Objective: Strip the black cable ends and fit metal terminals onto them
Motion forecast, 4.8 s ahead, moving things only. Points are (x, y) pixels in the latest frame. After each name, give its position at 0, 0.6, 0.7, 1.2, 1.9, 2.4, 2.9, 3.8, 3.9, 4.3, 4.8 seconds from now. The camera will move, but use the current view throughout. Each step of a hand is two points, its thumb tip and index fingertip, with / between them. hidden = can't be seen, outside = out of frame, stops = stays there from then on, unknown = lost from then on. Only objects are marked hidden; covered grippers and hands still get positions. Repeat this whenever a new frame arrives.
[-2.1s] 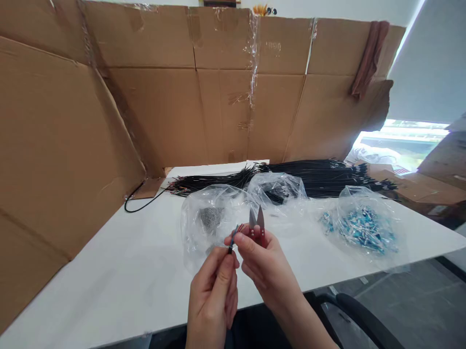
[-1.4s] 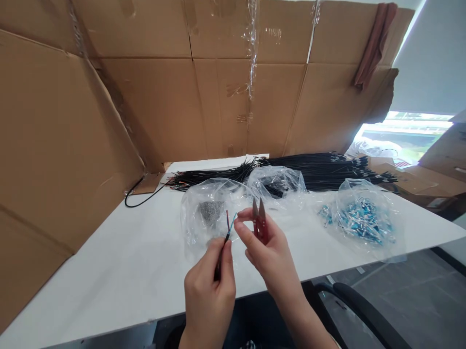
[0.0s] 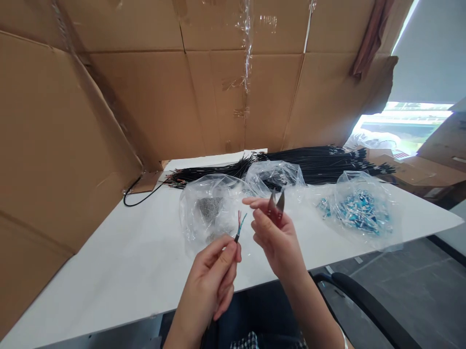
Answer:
black cable with stripped end: (237, 238) (236, 238) (236, 237) (245, 254) (236, 239) (245, 252) (234, 235) (241, 244) (242, 244) (244, 240) (244, 248)
red-handled thread snips: (275, 210) (270, 217) (271, 218) (275, 218) (268, 228) (268, 227) (256, 220) (272, 227) (272, 226) (271, 221) (277, 223)
left hand: (236, 241)/(239, 265) (236, 250)/(241, 258) (236, 247)/(241, 260) (244, 250)/(239, 274) (236, 242)/(238, 266) (244, 248)/(245, 275) (231, 246)/(232, 236) (240, 245)/(243, 269) (242, 244)/(247, 268) (245, 243)/(246, 256) (242, 246)/(246, 272)
right hand: (251, 211)/(250, 212) (243, 217)/(244, 224) (246, 217)/(245, 223) (255, 222)/(255, 228) (238, 234)/(239, 234) (243, 240)/(250, 244) (244, 223)/(253, 235) (246, 232)/(249, 234) (246, 231)/(251, 236) (249, 221)/(255, 230) (255, 225)/(254, 231)

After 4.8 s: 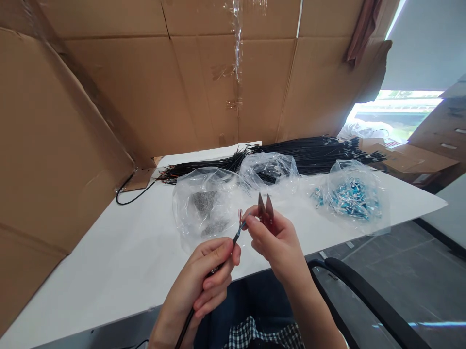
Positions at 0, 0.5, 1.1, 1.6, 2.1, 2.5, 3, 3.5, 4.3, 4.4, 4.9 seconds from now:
black cable with stripped end: (234, 240) (231, 241) (235, 236) (234, 239) (236, 238) (219, 226) (216, 232) (216, 234) (220, 235) (218, 239) (221, 246)
red-handled thread snips: (267, 214) (266, 215) (267, 209) (272, 211) (262, 222) (250, 211) (226, 243) (228, 244) (231, 246) (230, 247) (257, 226)
left hand: (233, 239)/(236, 263) (228, 244)/(229, 258) (233, 235)/(240, 256) (232, 238)/(236, 261) (236, 240)/(245, 254) (222, 232)/(230, 238) (218, 240)/(221, 226) (221, 244)/(221, 226) (224, 244)/(227, 257) (221, 242)/(219, 270) (221, 244)/(225, 275)
right hand: (244, 217)/(244, 223) (246, 215)/(239, 220) (244, 209)/(247, 219) (247, 214)/(243, 218) (237, 232)/(241, 232) (242, 217)/(242, 231) (214, 251)/(235, 273) (218, 254)/(235, 277) (219, 251)/(239, 277) (217, 257)/(240, 278) (237, 238)/(239, 232)

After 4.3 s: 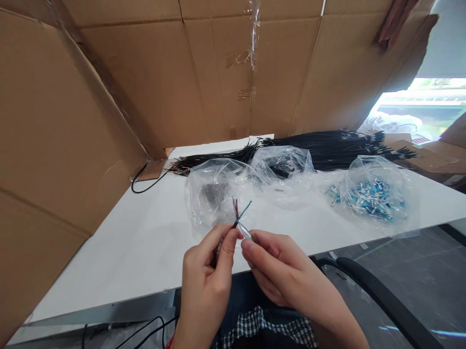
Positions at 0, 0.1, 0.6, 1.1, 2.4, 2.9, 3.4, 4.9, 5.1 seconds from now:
black cable with stripped end: (235, 225) (233, 228) (237, 235) (251, 246) (250, 250) (257, 249) (258, 253) (230, 249) (233, 249)
red-handled thread snips: (248, 236) (246, 237) (275, 217) (276, 235) (294, 259) (294, 242) (282, 235) (263, 240) (264, 239)
left hand: (239, 233)/(242, 247) (237, 231)/(234, 259) (236, 233)/(241, 264) (253, 243)/(254, 272) (244, 242)/(245, 271) (263, 252)/(268, 269) (264, 256)/(271, 259) (227, 247)/(237, 269) (230, 245)/(239, 270)
right hand: (236, 240)/(255, 267) (234, 246)/(257, 269) (254, 228)/(255, 222) (263, 250)/(273, 254) (291, 245)/(275, 251) (273, 251)/(269, 246) (269, 251)/(280, 254) (257, 254)/(273, 266) (259, 254)/(275, 266)

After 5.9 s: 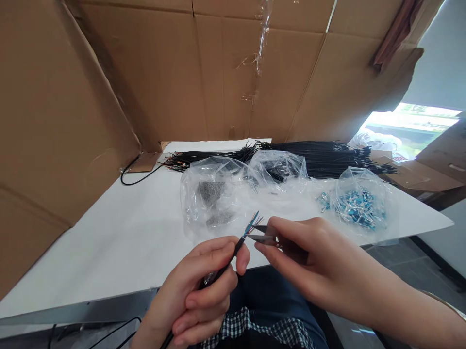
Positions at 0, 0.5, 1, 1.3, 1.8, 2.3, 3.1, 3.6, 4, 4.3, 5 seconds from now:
black cable with stripped end: (238, 246) (247, 249) (240, 234) (235, 231) (233, 228) (237, 233) (227, 223) (227, 222) (227, 223) (228, 227) (228, 233)
red-handled thread snips: (271, 238) (275, 238) (276, 215) (260, 208) (256, 202) (266, 238) (261, 202) (240, 229) (240, 231) (242, 233) (264, 211)
left hand: (234, 246)/(245, 267) (245, 248)/(259, 268) (241, 234)/(252, 256) (242, 241)/(247, 239) (237, 236)/(242, 241) (233, 227)/(240, 255) (229, 224)/(237, 240) (230, 226)/(238, 223) (229, 229)/(237, 228) (227, 228)/(232, 252) (225, 231)/(235, 251)
right hand: (264, 250)/(288, 264) (267, 250)/(291, 267) (257, 226)/(261, 225) (240, 220)/(247, 228) (237, 213)/(242, 223) (246, 238)/(243, 239) (243, 205)/(244, 204) (228, 239)/(241, 264) (230, 240)/(248, 268) (235, 243)/(266, 272) (241, 224)/(236, 219)

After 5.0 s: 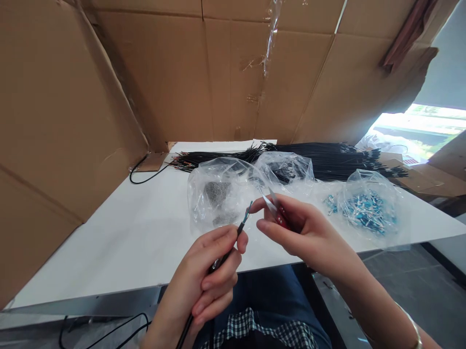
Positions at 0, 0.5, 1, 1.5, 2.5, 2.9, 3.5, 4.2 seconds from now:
black cable with stripped end: (239, 231) (242, 238) (245, 228) (246, 224) (249, 232) (250, 227) (251, 234) (253, 238)
red-handled thread snips: (275, 210) (269, 212) (273, 207) (274, 206) (275, 213) (265, 204) (278, 214) (284, 221)
left hand: (235, 229)/(246, 248) (240, 233)/(249, 252) (245, 242)/(250, 230) (247, 225)/(255, 244) (249, 233)/(254, 257) (246, 244)/(250, 227) (250, 234)/(259, 257) (252, 235)/(262, 261)
right hand: (252, 222)/(246, 217) (245, 226)/(250, 230) (247, 212)/(261, 223) (250, 214)/(252, 218) (252, 229)/(258, 228) (252, 213)/(274, 227) (254, 236)/(253, 227) (258, 237)/(258, 233)

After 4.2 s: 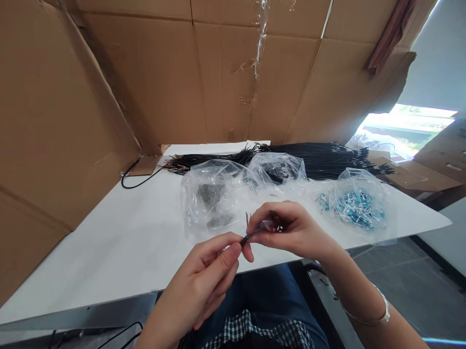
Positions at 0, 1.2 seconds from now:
left hand: (242, 239)/(252, 264) (243, 239)/(252, 250)

